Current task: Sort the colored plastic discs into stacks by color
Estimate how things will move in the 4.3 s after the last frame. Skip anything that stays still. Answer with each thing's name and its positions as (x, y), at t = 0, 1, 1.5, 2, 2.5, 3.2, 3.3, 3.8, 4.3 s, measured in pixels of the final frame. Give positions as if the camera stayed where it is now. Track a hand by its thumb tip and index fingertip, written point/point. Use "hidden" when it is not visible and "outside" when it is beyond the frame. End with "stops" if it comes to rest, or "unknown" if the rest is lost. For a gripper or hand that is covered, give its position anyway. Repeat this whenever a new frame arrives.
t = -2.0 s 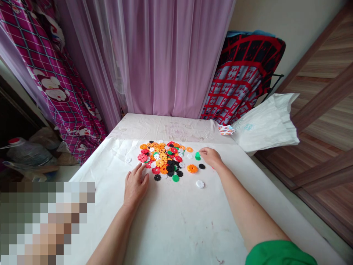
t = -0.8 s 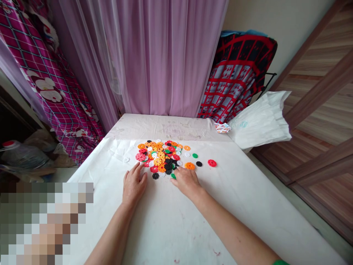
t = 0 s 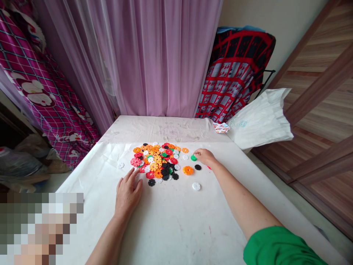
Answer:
white plastic disc: (185, 157) (186, 156) (196, 169) (196, 185) stops
right hand: (195, 155)/(193, 156) (187, 159)/(183, 155) (198, 172)/(193, 168) (199, 188)/(191, 178) (181, 170)/(180, 167) (199, 183)/(195, 178) (201, 186)/(196, 180) (199, 182)/(194, 177) (161, 175)/(164, 170)

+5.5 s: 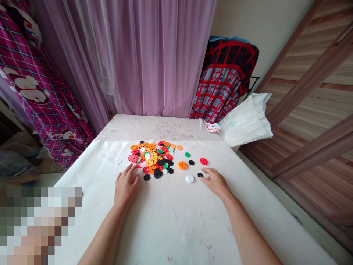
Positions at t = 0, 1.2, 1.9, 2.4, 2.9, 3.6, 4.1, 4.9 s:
black plastic disc: (200, 175) (191, 161) hidden hidden hidden hidden hidden hidden
black plastic disc: (170, 171) (170, 171) (181, 164) (192, 161) (191, 162) (191, 162) (191, 162) hidden
black plastic disc: (158, 174) (158, 174) (158, 174) (158, 174) (158, 174) (156, 173) (193, 159) (191, 162)
right hand: (201, 176)/(200, 171) (192, 163)/(190, 162) (181, 164)/(180, 163) (192, 162)/(191, 160) (197, 160)/(193, 160) (154, 173)/(156, 171) (192, 160)/(191, 158) (196, 159)/(193, 158)

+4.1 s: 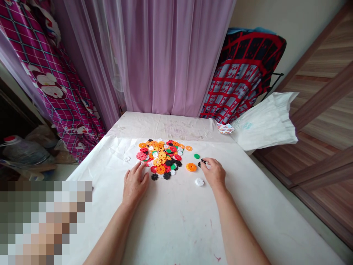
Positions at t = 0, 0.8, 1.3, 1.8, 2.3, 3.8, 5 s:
black plastic disc: hidden hidden hidden (173, 172) (201, 162) hidden hidden
right hand: (202, 162)/(201, 160) (206, 161)/(203, 160) (166, 179)/(167, 176) (174, 174)/(174, 166) (201, 164)/(204, 158) (181, 163)/(178, 164) (200, 161)/(197, 159)

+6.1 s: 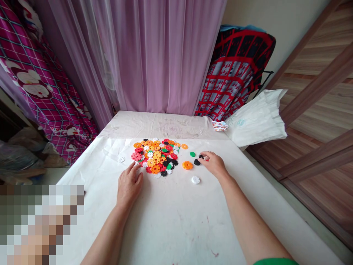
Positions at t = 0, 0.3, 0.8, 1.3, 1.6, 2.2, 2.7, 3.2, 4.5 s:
black plastic disc: (175, 163) (175, 163) (175, 163) (174, 162) (176, 163) (198, 160) (196, 162) (196, 162) hidden
black plastic disc: hidden hidden hidden hidden hidden (171, 161) (171, 161) (170, 159) (197, 161)
right hand: (200, 159)/(199, 155) (197, 162)/(196, 156) (188, 159)/(185, 158) (175, 165)/(173, 160) (177, 166)/(174, 162) (200, 161)/(198, 158) (194, 156)/(191, 156) (171, 162)/(171, 158) (198, 155)/(194, 155)

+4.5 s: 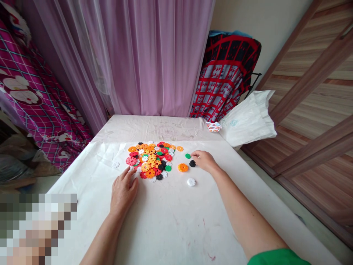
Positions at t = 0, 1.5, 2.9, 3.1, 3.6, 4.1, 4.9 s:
left hand: (135, 178)/(136, 170) (135, 178)/(136, 171) (145, 193)/(138, 177) (147, 173)/(141, 161) (166, 162)/(164, 153) (142, 183)/(136, 170) (119, 196)/(124, 181)
right hand: (193, 157)/(190, 157) (195, 162)/(194, 158) (200, 177)/(199, 171) (202, 177)/(200, 171) (201, 176)/(197, 173) (202, 177)/(197, 174) (207, 176)/(206, 175)

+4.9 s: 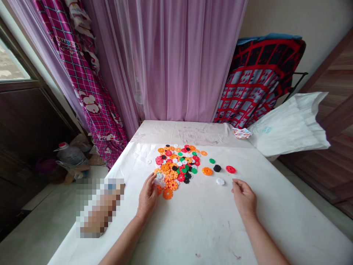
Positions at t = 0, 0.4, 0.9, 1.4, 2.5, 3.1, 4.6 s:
orange plastic disc: (173, 185) (173, 185) (190, 189) (192, 189) (206, 170) stops
left hand: (153, 185)/(156, 174) (172, 190)/(172, 180) (192, 195)/(188, 185) (164, 195)/(156, 177) (159, 190)/(156, 179) (155, 182)/(153, 174) (153, 173)/(151, 167)
right hand: (233, 182)/(231, 181) (235, 183)/(232, 181) (224, 187)/(220, 185) (194, 193)/(190, 186) (216, 172)/(209, 175) (193, 161)/(190, 158) (211, 155)/(208, 153)

